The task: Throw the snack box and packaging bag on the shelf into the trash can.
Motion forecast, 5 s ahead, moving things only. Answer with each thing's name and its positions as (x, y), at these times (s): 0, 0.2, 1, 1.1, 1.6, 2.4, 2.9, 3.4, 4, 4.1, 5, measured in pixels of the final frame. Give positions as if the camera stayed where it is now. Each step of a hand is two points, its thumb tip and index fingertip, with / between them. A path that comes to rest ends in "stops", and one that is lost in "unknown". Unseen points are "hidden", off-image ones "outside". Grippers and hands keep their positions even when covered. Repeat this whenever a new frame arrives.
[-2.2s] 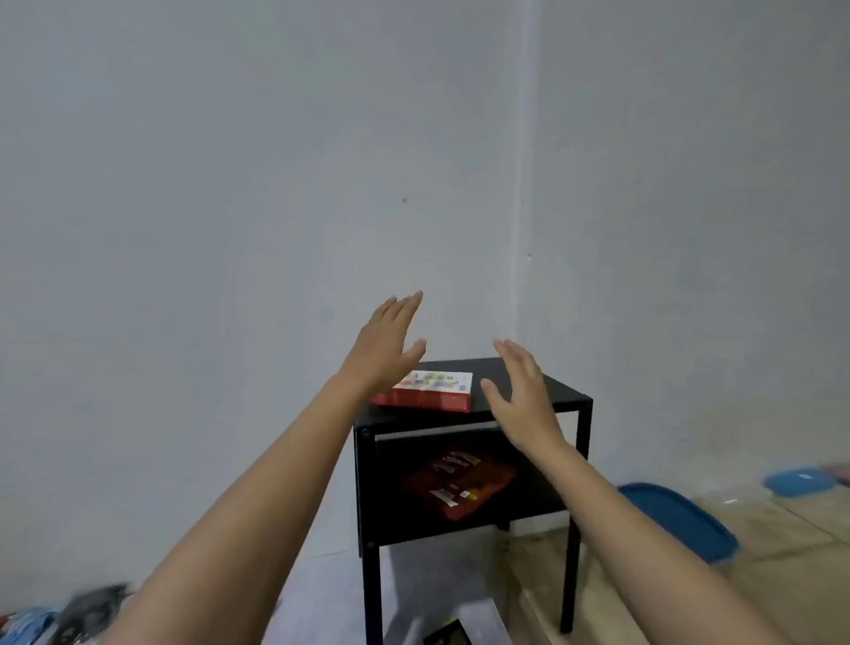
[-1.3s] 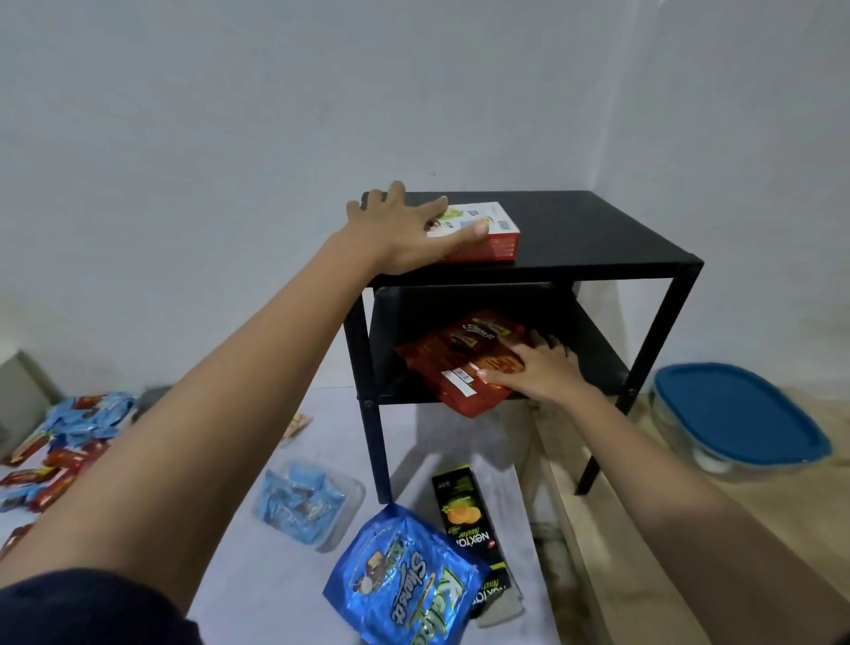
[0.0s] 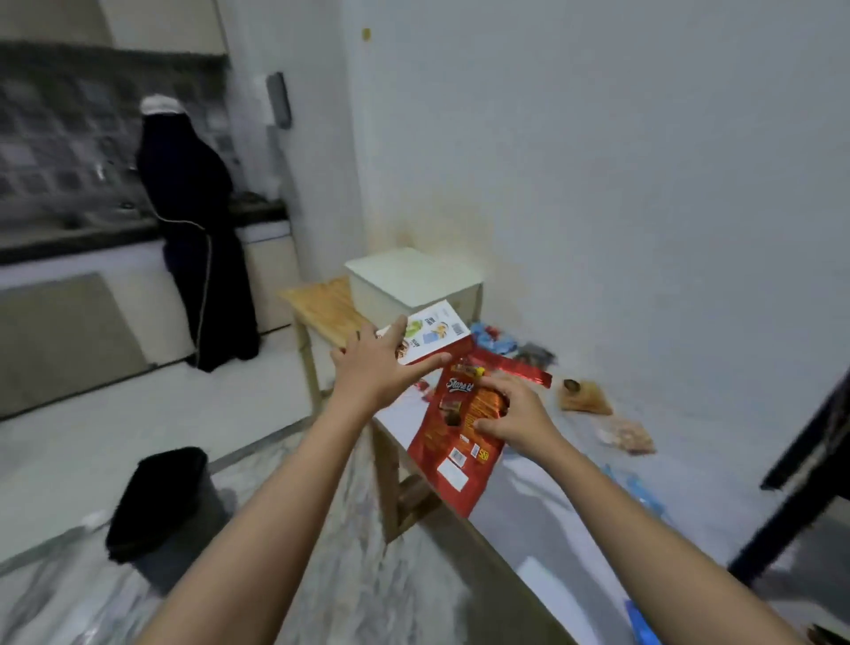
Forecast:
red and white snack box: (425, 338) (284, 345) (126, 450) (137, 470) hidden hidden hidden hidden hidden hidden hidden
red snack packaging bag: (467, 423) (356, 380) (173, 422) (176, 441) (167, 485) hidden hidden hidden hidden hidden hidden
blue Kalpa packaging bag: (641, 625) (641, 625) (641, 625) (641, 625) (641, 625) (641, 625) (641, 625) (641, 625) outside outside (420, 485)
black Nextar snack box: outside outside outside outside outside outside outside outside outside outside (495, 452)
left hand: (450, 356)/(408, 314) (302, 353)/(268, 327) (129, 426)/(100, 457) (139, 447)/(114, 479) (154, 464)/(137, 490) (281, 324)/(284, 320) (510, 462)/(528, 431) outside/(759, 625) outside outside (382, 483)/(382, 415)
right hand: (476, 427)/(477, 384) (359, 385)/(363, 350) (163, 419)/(171, 405) (163, 439)/(171, 427) (178, 468)/(180, 461) (299, 340)/(314, 325) (541, 495)/(586, 470) outside outside outside (474, 445)/(501, 407)

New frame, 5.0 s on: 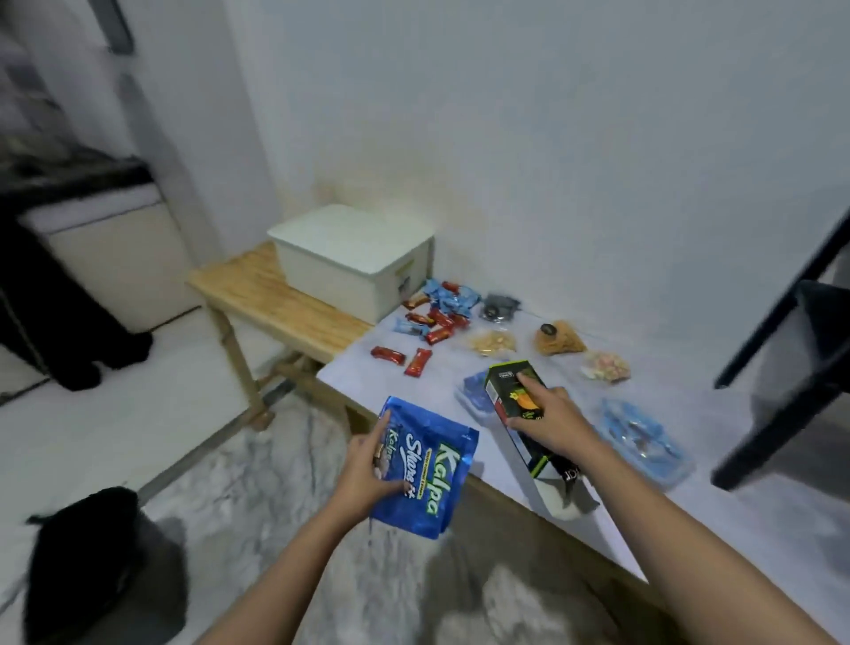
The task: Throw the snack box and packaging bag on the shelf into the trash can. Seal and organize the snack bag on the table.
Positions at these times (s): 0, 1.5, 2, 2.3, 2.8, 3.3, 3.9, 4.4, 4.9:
blue Kalpa packaging bag: (425, 467) (64, 575) (63, 550) hidden hidden hidden hidden hidden hidden
black Nextar snack box: (531, 423) (100, 530) hidden hidden hidden hidden hidden hidden hidden
clear zip bag of orange snacks: (558, 338) (558, 338) (558, 338) (558, 338) (558, 338) (558, 338) (558, 338) (562, 333) (560, 316)
left hand: (417, 487)/(391, 411) (66, 568)/(18, 603) (63, 555)/(43, 570) (23, 491)/(9, 496) (138, 320)/(129, 311) (411, 286)/(406, 270) (518, 330)/(525, 312) (530, 335)/(542, 322) (542, 307)/(543, 303)
right hand: (508, 421)/(521, 373) (69, 534)/(94, 519) (78, 514)/(98, 500) (69, 453)/(83, 439) (195, 302)/(206, 291) (463, 297)/(478, 284) (536, 338)/(552, 328) (546, 348)/(556, 333) (544, 330)/(553, 316)

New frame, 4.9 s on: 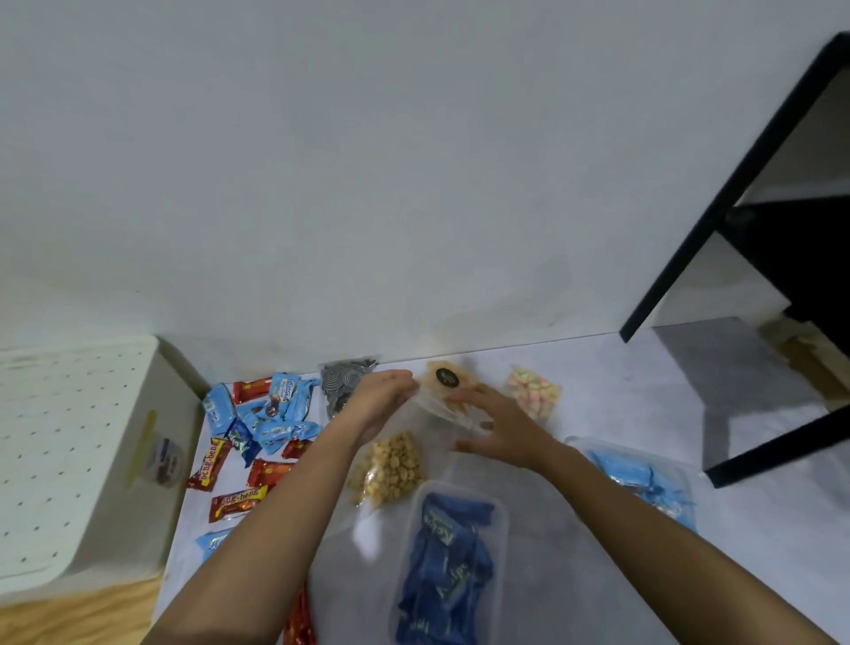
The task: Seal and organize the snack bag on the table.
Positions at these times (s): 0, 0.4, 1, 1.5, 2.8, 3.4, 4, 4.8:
clear zip bag of orange snacks: (449, 384) (447, 414) (454, 415) (457, 420) (457, 430) (455, 440) stops
left hand: (417, 388)/(416, 382) (414, 395)/(423, 382) (423, 370)/(428, 369) (427, 377)/(436, 378) (431, 385)/(438, 384) (417, 396)/(427, 398) (428, 399)/(428, 401) (419, 400)/(422, 400)
right hand: (452, 438)/(445, 399) (483, 384)/(472, 385) (489, 373)/(492, 381) (485, 383)/(486, 388) (460, 383)/(461, 390) (446, 389)/(450, 395) (445, 389)/(446, 396) (452, 397)/(448, 399)

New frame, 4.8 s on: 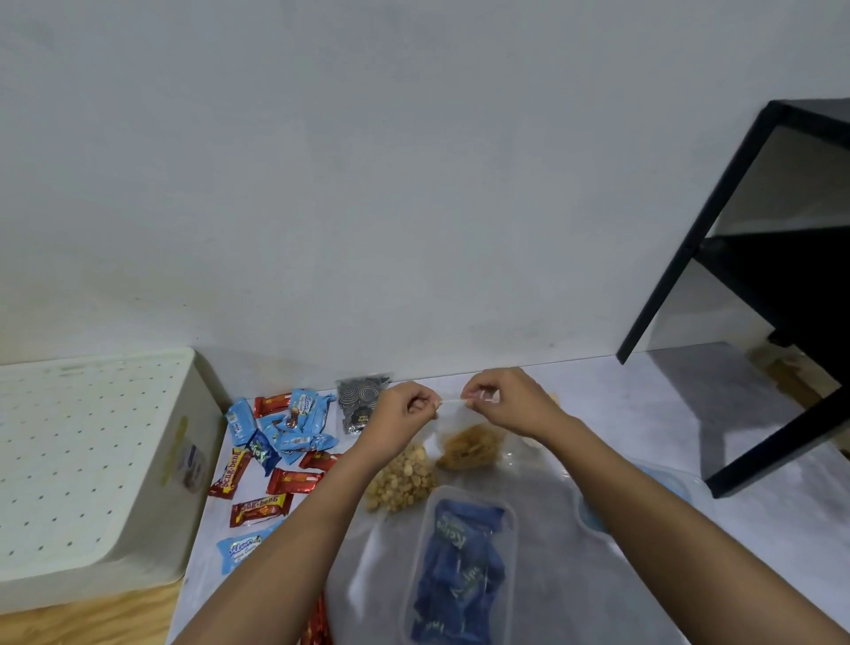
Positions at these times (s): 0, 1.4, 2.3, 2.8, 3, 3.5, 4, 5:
clear zip bag of orange snacks: (467, 440) (477, 439) (456, 416) (478, 411) (476, 373) (478, 365) (476, 373) (476, 373)
clear zip bag of pastel candies: (555, 402) (555, 402) (555, 402) (555, 402) (555, 402) (555, 402) (555, 402) (602, 373)
left hand: (435, 404)/(438, 404) (461, 410)/(467, 419) (449, 381)/(453, 390) (445, 383)/(447, 375) (442, 364)/(444, 360) (440, 353)/(424, 345) (503, 476)/(517, 422) (506, 387)/(508, 394)
right hand: (465, 401)/(461, 402) (470, 407)/(475, 419) (480, 398)/(470, 375) (491, 383)/(487, 388) (493, 366)/(487, 367) (513, 365)/(514, 361) (537, 488)/(527, 416) (568, 396)/(567, 398)

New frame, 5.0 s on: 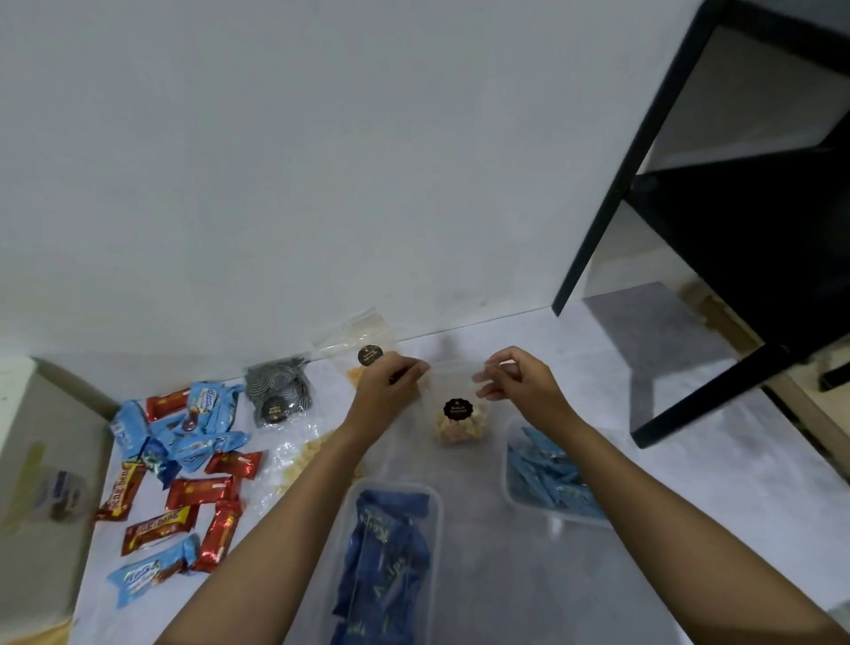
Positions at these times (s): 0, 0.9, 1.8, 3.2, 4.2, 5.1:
clear zip bag of pastel candies: (458, 412) (463, 416) (458, 422) (461, 432) (462, 426) (458, 442)
left hand: (423, 364)/(426, 371) (429, 377)/(431, 378) (427, 378)/(431, 388) (426, 394)/(427, 403) (429, 375)/(425, 377) (440, 395)/(448, 404)
right hand: (490, 367)/(488, 370) (488, 373)/(490, 379) (469, 375)/(469, 379) (443, 382)/(445, 389) (489, 379)/(476, 377) (461, 392)/(466, 406)

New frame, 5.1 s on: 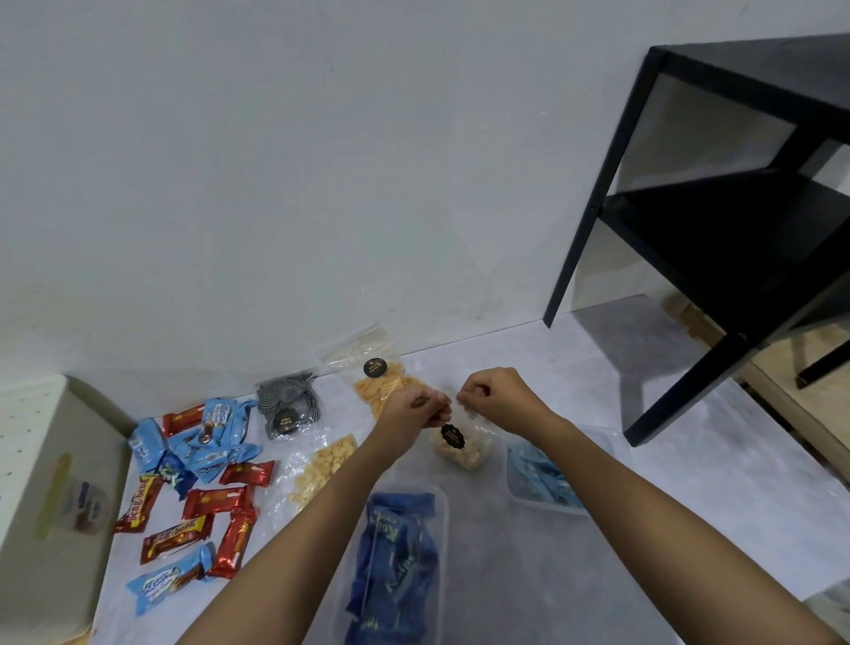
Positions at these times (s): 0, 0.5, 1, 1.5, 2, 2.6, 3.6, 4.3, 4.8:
clear zip bag of pastel candies: (461, 440) (455, 431) (457, 414) (459, 347) (444, 345) (426, 351) stops
clear zip bag of pale yellow snacks: (321, 468) (321, 468) (321, 468) (321, 468) (321, 468) (308, 487) (305, 439) (329, 457) (338, 460)
left hand: (443, 397)/(450, 405) (436, 393)/(445, 400) (446, 376)/(431, 358) (420, 316)/(419, 314) (388, 332)/(385, 326) (284, 536)/(275, 481) (265, 428)/(271, 418) (294, 430)/(298, 423) (302, 435)/(309, 439)
right hand: (462, 393)/(468, 406) (488, 420)/(472, 414) (483, 389)/(477, 381) (475, 305)/(477, 303) (456, 307)/(464, 297) (324, 500)/(313, 484) (325, 410)/(323, 416) (363, 411)/(353, 409) (370, 408)/(366, 410)

